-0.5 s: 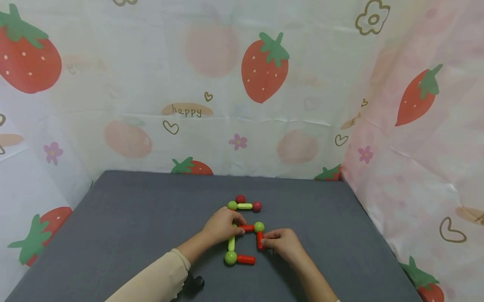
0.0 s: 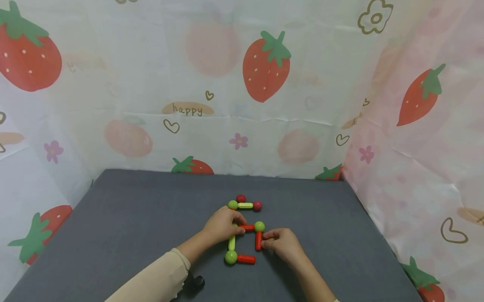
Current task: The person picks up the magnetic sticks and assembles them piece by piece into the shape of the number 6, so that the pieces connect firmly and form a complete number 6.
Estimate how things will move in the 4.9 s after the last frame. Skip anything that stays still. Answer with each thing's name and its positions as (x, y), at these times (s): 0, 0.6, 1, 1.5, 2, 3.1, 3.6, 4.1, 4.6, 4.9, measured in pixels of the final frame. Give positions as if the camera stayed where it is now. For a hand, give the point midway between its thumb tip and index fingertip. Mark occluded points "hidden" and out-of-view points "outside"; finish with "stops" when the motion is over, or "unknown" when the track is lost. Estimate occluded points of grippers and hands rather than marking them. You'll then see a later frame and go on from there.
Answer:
dark red magnetic ball: (241, 198) (241, 198) (241, 198) (241, 198) (241, 198) (241, 198) (239, 199) (241, 197) (247, 193) (251, 200)
left hand: (243, 223) (242, 223) (240, 239) (242, 252) stops
right hand: (257, 235) (256, 233) (257, 233) (257, 235) (261, 219) (238, 190) (235, 193) (236, 191) (241, 188) (245, 195)

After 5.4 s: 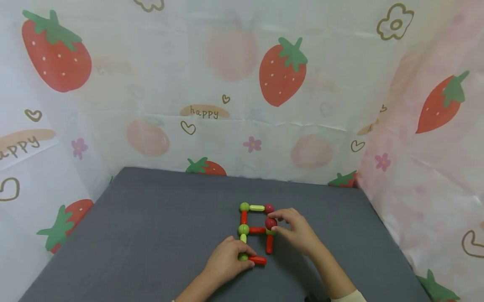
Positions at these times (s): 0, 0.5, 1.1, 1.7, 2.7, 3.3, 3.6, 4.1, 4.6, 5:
dark red magnetic ball: (271, 224) (272, 241) (274, 257) (273, 263) stops
right hand: (265, 218) (265, 234) (267, 248) (265, 254) (265, 237) (264, 241) (264, 241) (263, 242) (265, 243) (267, 246)

